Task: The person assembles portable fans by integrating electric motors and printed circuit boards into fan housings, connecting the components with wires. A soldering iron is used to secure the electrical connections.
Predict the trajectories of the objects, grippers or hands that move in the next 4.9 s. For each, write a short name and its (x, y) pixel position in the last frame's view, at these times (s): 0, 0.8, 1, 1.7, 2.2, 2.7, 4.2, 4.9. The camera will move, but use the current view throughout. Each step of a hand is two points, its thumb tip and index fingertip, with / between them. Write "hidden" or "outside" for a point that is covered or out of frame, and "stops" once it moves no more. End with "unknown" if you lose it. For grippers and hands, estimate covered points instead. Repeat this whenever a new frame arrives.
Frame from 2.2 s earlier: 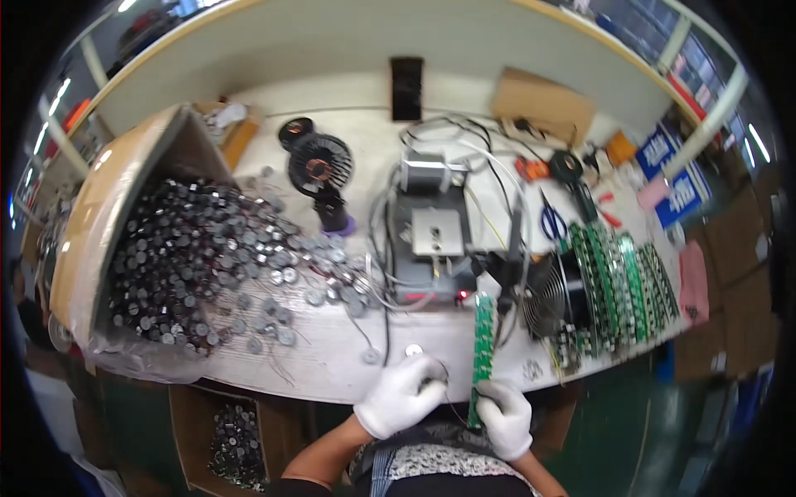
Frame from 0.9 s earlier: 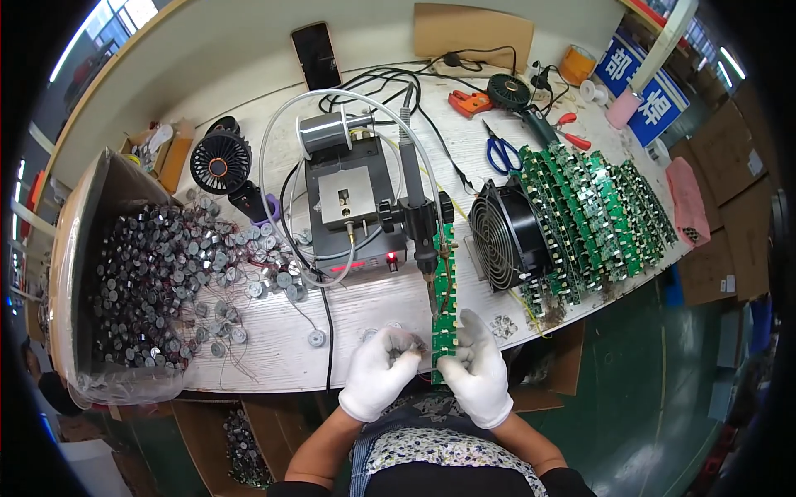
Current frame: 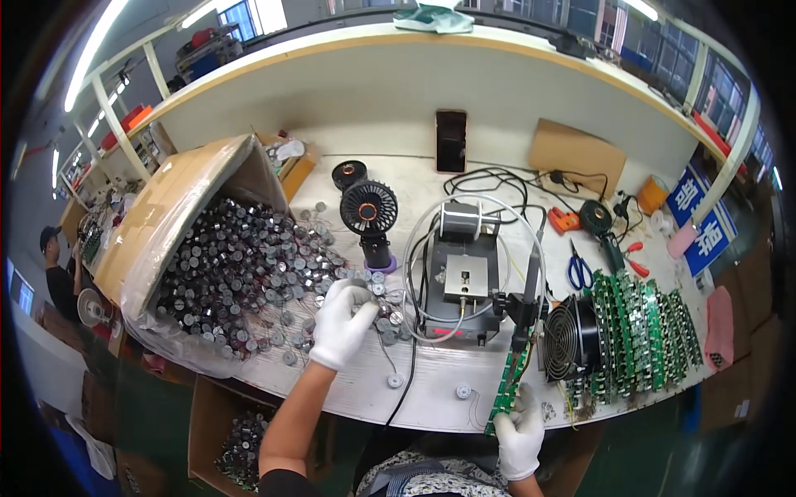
left hand: (373, 305)/(367, 301) (383, 266)/(380, 261) (388, 268)/(387, 262) (384, 270)/(383, 263) (384, 270)/(383, 264) (376, 271)/(374, 263) (363, 208)/(357, 183) (362, 211)/(354, 182)

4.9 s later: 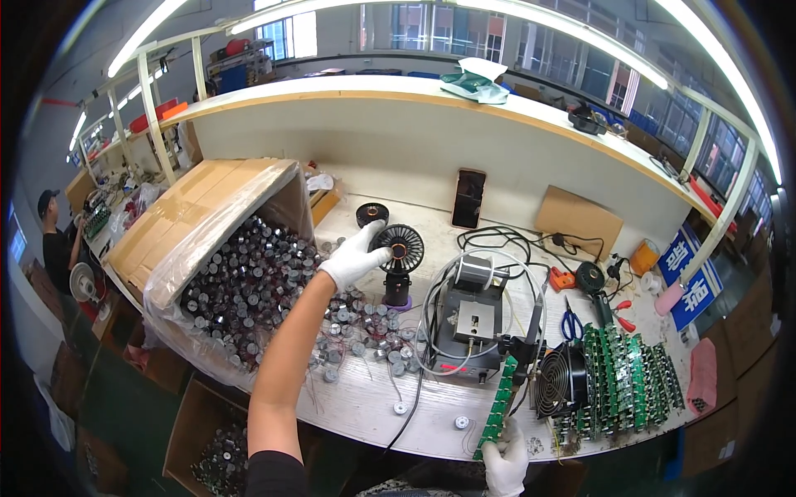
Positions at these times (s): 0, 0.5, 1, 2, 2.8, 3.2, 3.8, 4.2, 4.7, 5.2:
green circuit board strip: (499, 409) (505, 408) (506, 409) (484, 424) stops
left hand: (391, 251)/(384, 225) (356, 327)/(359, 325) (407, 416)/(404, 404) (422, 450)/(436, 445) (414, 396)/(417, 380) (397, 264)/(381, 246) (407, 292)/(404, 286) (404, 294)/(402, 285) (401, 271)/(398, 259) (399, 273)/(394, 249)
right hand: (489, 442)/(507, 418) (494, 447)/(512, 421) (492, 451)/(499, 435) (475, 458)/(475, 454) stops

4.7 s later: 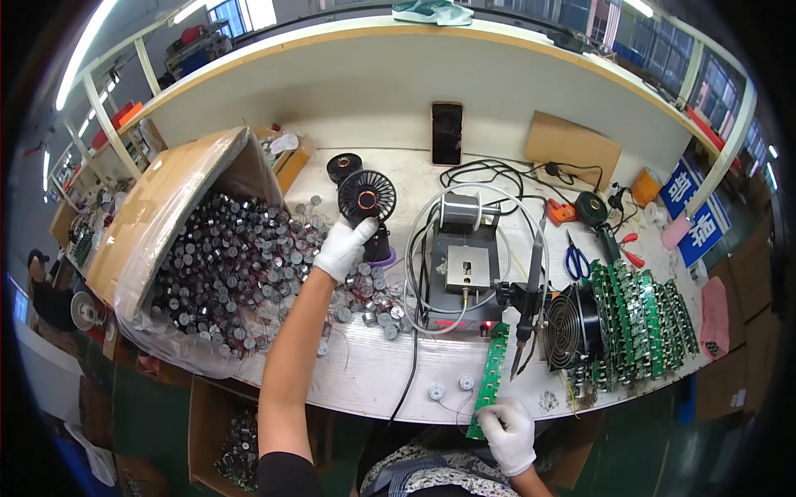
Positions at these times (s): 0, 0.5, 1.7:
left hand: (377, 224)/(373, 210) (375, 226)/(367, 200) (399, 349)/(408, 339)

